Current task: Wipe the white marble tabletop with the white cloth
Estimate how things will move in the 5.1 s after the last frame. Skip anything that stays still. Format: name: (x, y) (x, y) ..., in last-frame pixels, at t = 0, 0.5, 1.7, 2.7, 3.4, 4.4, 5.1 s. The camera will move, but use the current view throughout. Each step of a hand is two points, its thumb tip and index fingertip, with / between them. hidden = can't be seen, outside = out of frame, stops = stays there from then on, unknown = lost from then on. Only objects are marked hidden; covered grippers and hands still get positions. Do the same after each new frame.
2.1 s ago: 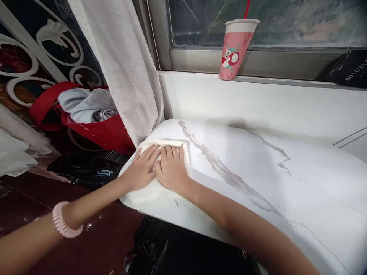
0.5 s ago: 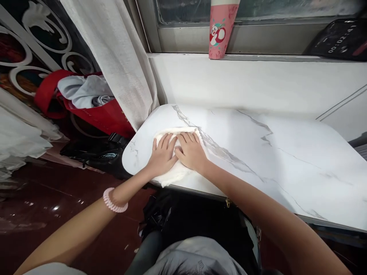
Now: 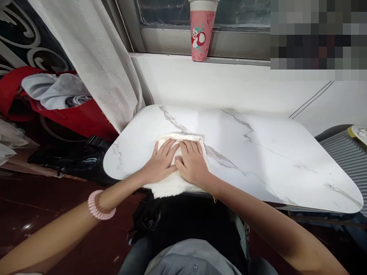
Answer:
white cloth: (177, 164) (193, 122) (204, 160) (222, 129) (220, 124) (240, 161) (245, 123)
left hand: (181, 161)/(180, 144) (193, 118)/(195, 111) (209, 155)/(206, 141) (222, 126)/(220, 118) (224, 121)/(222, 113) (249, 156)/(244, 142) (252, 117)/(249, 111)
right hand: (179, 155)/(177, 144) (195, 115)/(193, 111) (211, 150)/(206, 142) (223, 123)/(219, 118) (224, 118)/(220, 114) (248, 152)/(242, 142) (251, 115)/(246, 110)

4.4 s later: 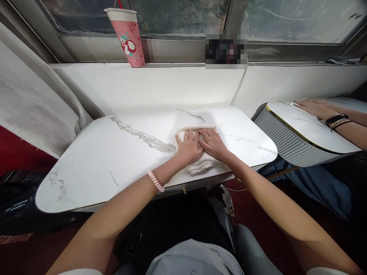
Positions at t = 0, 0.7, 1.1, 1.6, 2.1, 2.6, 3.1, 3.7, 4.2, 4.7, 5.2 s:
white cloth: (198, 149) (199, 116) (199, 116) (207, 130) (223, 147) (224, 144) (220, 125) (221, 114) (227, 120) (248, 142) (245, 147)
left hand: (202, 143)/(198, 132) (202, 110)/(199, 106) (203, 109)/(200, 105) (212, 124)/(207, 118) (228, 141)/(220, 132) (229, 136)/(221, 127) (226, 118)/(221, 113) (226, 107)/(221, 104) (232, 112)/(226, 108) (253, 131)/(244, 122) (252, 141)/(243, 131)
right hand: (201, 140)/(196, 133) (201, 109)/(198, 106) (203, 108)/(199, 105) (211, 122)/(206, 118) (225, 139)/(218, 132) (227, 136)/(221, 128) (225, 118)/(220, 113) (225, 107)/(220, 104) (230, 112)/(226, 108) (251, 130)/(245, 124) (249, 139)/(243, 133)

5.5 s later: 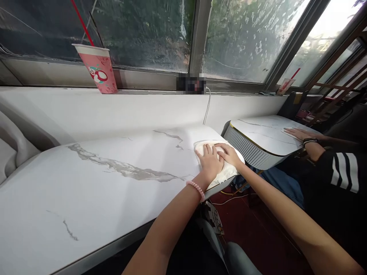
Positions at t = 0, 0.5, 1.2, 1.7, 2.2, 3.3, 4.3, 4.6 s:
white cloth: (218, 162) (194, 144) (182, 136) (183, 148) (177, 189) (149, 145) (150, 147) (150, 168)
left hand: (220, 155)/(213, 145) (196, 138)/(192, 133) (184, 128)/(180, 125) (186, 142)/(181, 136) (178, 179)/(175, 165) (148, 137)/(150, 133) (148, 141)/(149, 136) (147, 159)/(147, 152)
right hand: (218, 152)/(213, 148) (196, 136)/(192, 133) (183, 128)/(180, 126) (184, 140)/(180, 137) (178, 175)/(173, 166) (151, 135)/(148, 134) (152, 139)/(148, 137) (152, 156)/(147, 153)

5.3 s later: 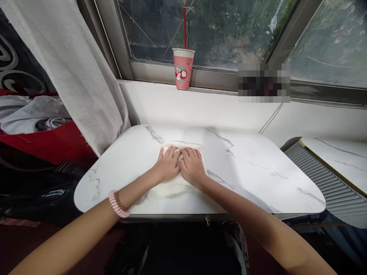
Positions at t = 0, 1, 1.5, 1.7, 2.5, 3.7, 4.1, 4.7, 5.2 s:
white cloth: (177, 169) (176, 135) (174, 142) (172, 149) (144, 184) (147, 133) (139, 142) (110, 200) (139, 145)
left hand: (179, 161)/(181, 153) (177, 126)/(178, 124) (175, 135)/(177, 130) (174, 143)/(175, 138) (143, 174)/(149, 159) (147, 128)/(151, 122) (138, 138)/(143, 130) (109, 191)/(116, 168) (137, 139)/(142, 132)
right hand: (183, 158)/(179, 153) (180, 126)/(176, 125) (178, 134)/(175, 132) (177, 142)/(173, 139) (141, 173)/(149, 159) (144, 124)/(151, 122) (133, 135)/(142, 131) (102, 191)/(117, 169) (135, 137)/(142, 132)

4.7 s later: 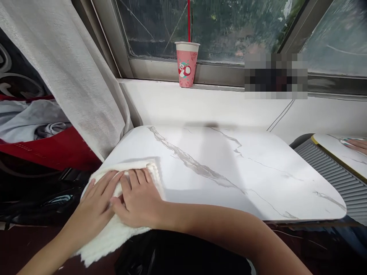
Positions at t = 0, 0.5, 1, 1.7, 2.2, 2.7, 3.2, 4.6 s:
white cloth: (118, 206) (144, 146) (156, 136) (175, 206) (187, 142) (190, 139) (203, 184) (214, 135)
left hand: (116, 196)/(122, 173) (141, 140)/(146, 133) (156, 130)/(160, 124) (171, 193)/(175, 171) (186, 137)/(187, 130) (190, 135)/(189, 127) (204, 174)/(201, 158) (216, 131)/(213, 125)
right hand: (109, 198)/(122, 174) (139, 138)/(146, 133) (155, 127)/(159, 124) (173, 197)/(173, 177) (186, 135)/(186, 132) (190, 134)/(189, 129) (206, 174)/(202, 162) (214, 127)/(210, 126)

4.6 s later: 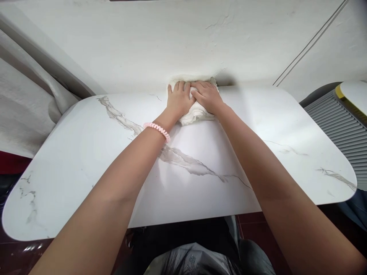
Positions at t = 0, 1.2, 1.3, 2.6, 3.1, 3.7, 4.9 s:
white cloth: (194, 101) (218, 123) (216, 109) (274, 167) (282, 139) (265, 104) (310, 163)
left hand: (195, 94)/(192, 84) (220, 118)/(216, 102) (219, 103)/(214, 89) (278, 163)/(266, 136) (291, 136)/(279, 114) (277, 96)/(268, 85) (332, 155)/(317, 131)
right hand: (192, 88)/(189, 88) (219, 113)/(212, 107) (218, 97)/(211, 95) (279, 164)/(264, 143) (291, 130)/(276, 122) (274, 92)/(264, 89) (332, 150)/(309, 135)

